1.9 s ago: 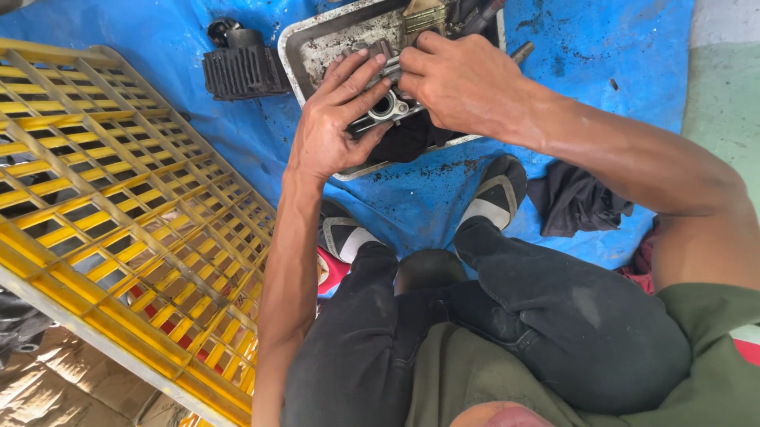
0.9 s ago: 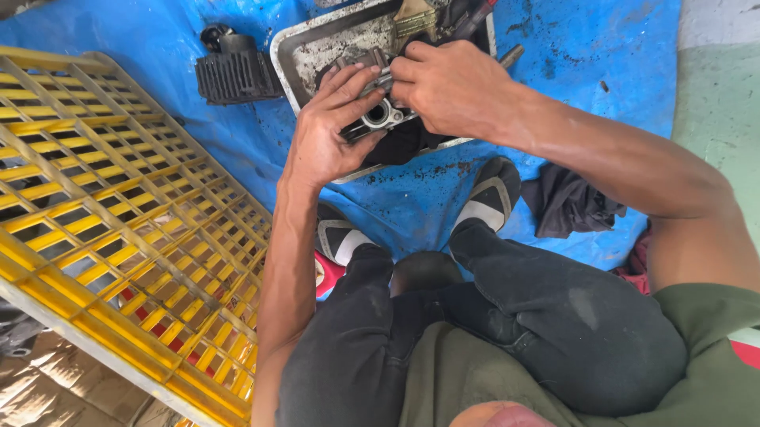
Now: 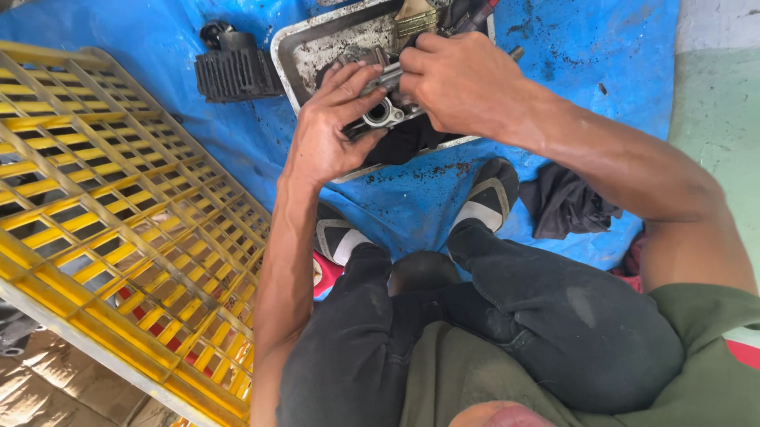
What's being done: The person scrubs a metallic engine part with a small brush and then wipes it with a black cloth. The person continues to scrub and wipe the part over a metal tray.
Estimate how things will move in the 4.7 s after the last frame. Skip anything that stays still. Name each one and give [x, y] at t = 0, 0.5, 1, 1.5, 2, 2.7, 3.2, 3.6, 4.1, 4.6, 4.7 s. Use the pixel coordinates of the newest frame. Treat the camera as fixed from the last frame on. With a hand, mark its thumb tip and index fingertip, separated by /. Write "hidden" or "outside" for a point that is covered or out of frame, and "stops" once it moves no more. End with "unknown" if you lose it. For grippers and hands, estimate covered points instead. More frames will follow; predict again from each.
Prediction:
small dark gray piece of sandpaper: hidden hidden hidden [425, 67] [384, 86] [378, 82] [387, 89] [385, 87] [398, 76] [413, 63] [416, 60]
left hand: [381, 137]/[384, 93] [380, 136]/[385, 92] [378, 136]/[383, 90] [380, 130]/[371, 90] [383, 105]/[375, 78] [376, 98]/[364, 85] [381, 145]/[364, 64] [379, 135]/[362, 64] stops
right hand: [422, 103]/[420, 90] [423, 102]/[419, 92] [435, 98]/[434, 88] [439, 69]/[431, 55] [398, 94]/[389, 75] [391, 90]/[380, 63] [401, 99]/[392, 81] [399, 97]/[392, 83] [403, 97]/[393, 81] [437, 87]/[410, 74] [438, 71]/[421, 48]

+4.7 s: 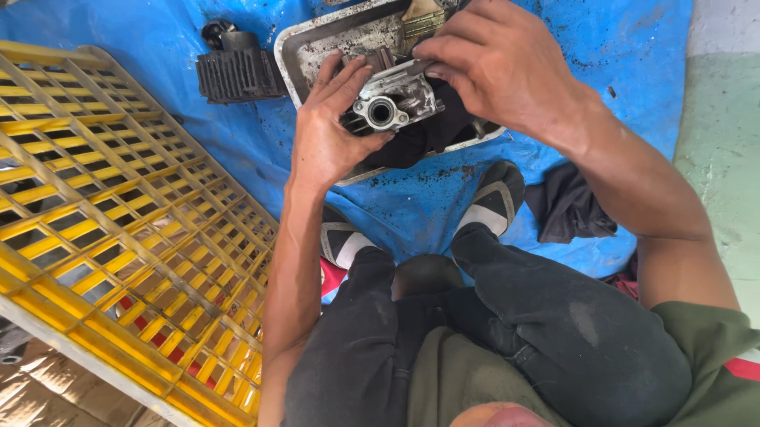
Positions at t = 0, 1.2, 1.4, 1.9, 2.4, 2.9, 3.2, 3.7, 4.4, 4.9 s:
right hand: [446, 78]/[430, 55] [465, 98]/[419, 78] [468, 78]/[432, 64] [459, 88]/[424, 78] [463, 93]/[431, 75] [441, 122]/[417, 103] [435, 120]/[409, 108] [430, 117]/[413, 107] [430, 113]/[418, 105] [432, 112]/[421, 104]

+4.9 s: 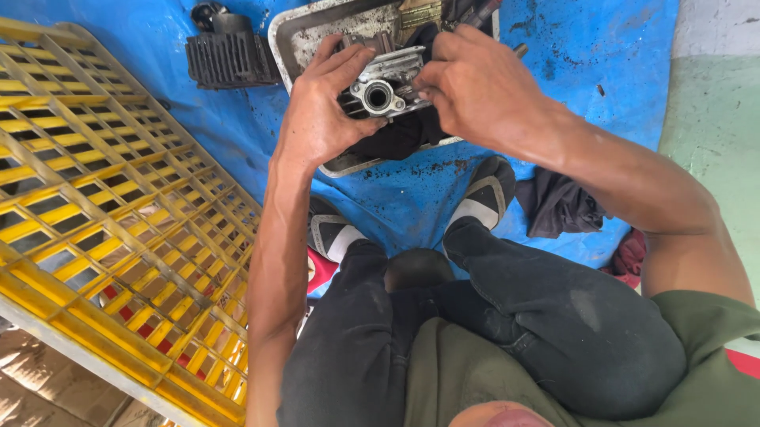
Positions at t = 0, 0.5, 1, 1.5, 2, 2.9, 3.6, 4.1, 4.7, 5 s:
right hand: [433, 96]/[422, 87] [431, 99]/[422, 89] [434, 94]/[425, 89] [426, 94]/[415, 87] [428, 94]/[412, 90] [424, 93]/[414, 88] [448, 73]/[447, 65] [434, 103]/[420, 87] [426, 90]/[420, 72] [430, 90]/[422, 73]

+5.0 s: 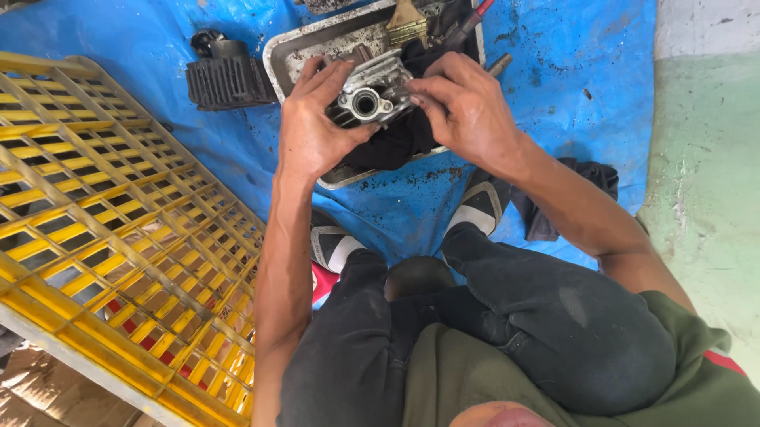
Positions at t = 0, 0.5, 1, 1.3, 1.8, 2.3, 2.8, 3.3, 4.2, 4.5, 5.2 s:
small dark gray piece of sandpaper: [406, 91] [411, 92] [403, 88] [404, 95] [406, 94] [406, 93] [411, 63] [432, 77] [392, 99] [391, 102] [387, 106]
left hand: [370, 130]/[350, 63] [370, 130]/[350, 62] [369, 130]/[351, 62] [368, 130]/[350, 62] [366, 130]/[348, 60] [369, 130]/[352, 62] [370, 131]/[351, 63] [366, 129]/[348, 59] [385, 116]/[380, 92] [385, 119]/[379, 98] [386, 119]/[380, 102]
right hand: [420, 101]/[411, 85] [420, 102]/[414, 85] [414, 99]/[413, 84] [415, 104]/[412, 90] [416, 105]/[413, 91] [416, 101]/[411, 86] [419, 74]/[418, 59] [439, 75]/[434, 50] [403, 107]/[408, 90] [400, 107]/[405, 94] [397, 111]/[393, 92]

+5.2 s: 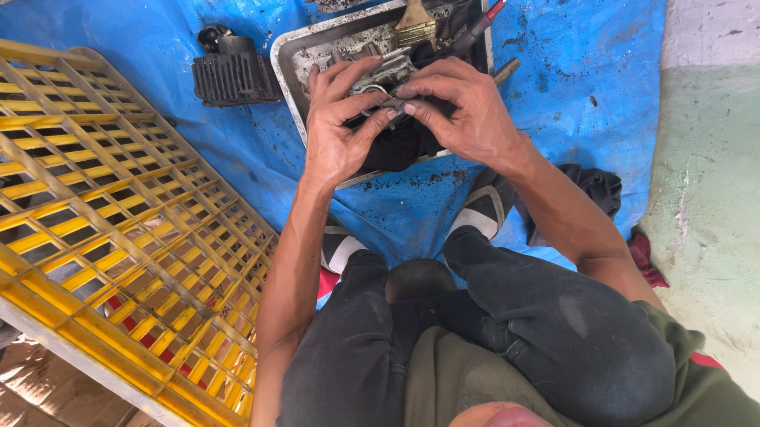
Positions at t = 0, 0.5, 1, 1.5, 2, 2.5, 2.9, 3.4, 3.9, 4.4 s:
silver finned engine cylinder head: [376, 81] [377, 81] [374, 81] [375, 79] [376, 80] [376, 78] [388, 89] [393, 89] stops
small dark gray piece of sandpaper: [397, 104] [393, 104] [390, 103] [393, 106] [392, 104] [388, 107] [459, 60] [429, 81] [425, 91] [424, 86]
left hand: [394, 118]/[389, 100] [395, 118]/[389, 100] [388, 122]/[387, 99] [384, 116]/[385, 96] [381, 110]/[382, 94] [388, 119]/[385, 97] [402, 132]/[374, 50] [401, 127]/[386, 59] [404, 126]/[388, 56] [407, 122]/[392, 53]
right hand: [407, 110]/[403, 91] [408, 109]/[401, 94] [403, 109]/[395, 79] [405, 113]/[399, 79] [403, 113]/[403, 79] [402, 119]/[395, 93] [470, 66]/[450, 44] [439, 86]/[430, 71] [444, 101]/[426, 82] [445, 96]/[427, 83]

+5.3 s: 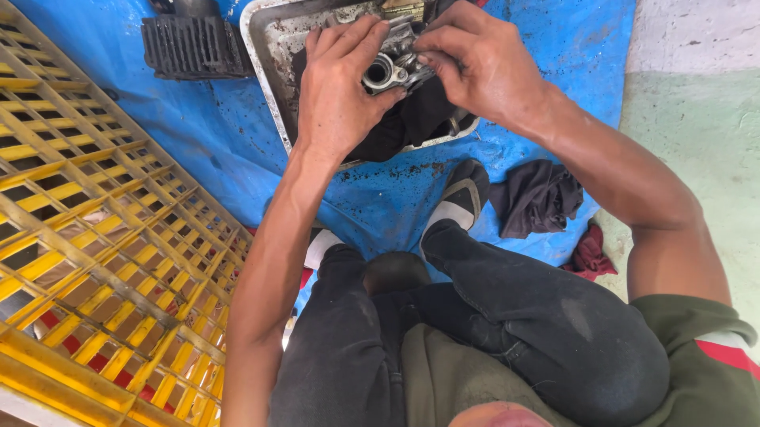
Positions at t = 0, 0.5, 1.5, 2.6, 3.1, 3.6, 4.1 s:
silver finned engine cylinder head: [388, 62] [388, 62] [395, 65] [385, 74] [383, 83] stops
small dark gray piece of sandpaper: [414, 55] [415, 56] [421, 66] [426, 53] [401, 75] [398, 78] [412, 76]
left hand: [397, 98]/[382, 26] [397, 99]/[384, 25] [397, 104]/[392, 29] [386, 119]/[384, 48] [388, 127]/[388, 61] stops
right hand: [426, 58]/[425, 49] [445, 62]/[420, 50] [434, 69]/[427, 57] [437, 59]/[427, 42] [448, 89]/[411, 74] [449, 96]/[406, 73] [425, 73]/[416, 66]

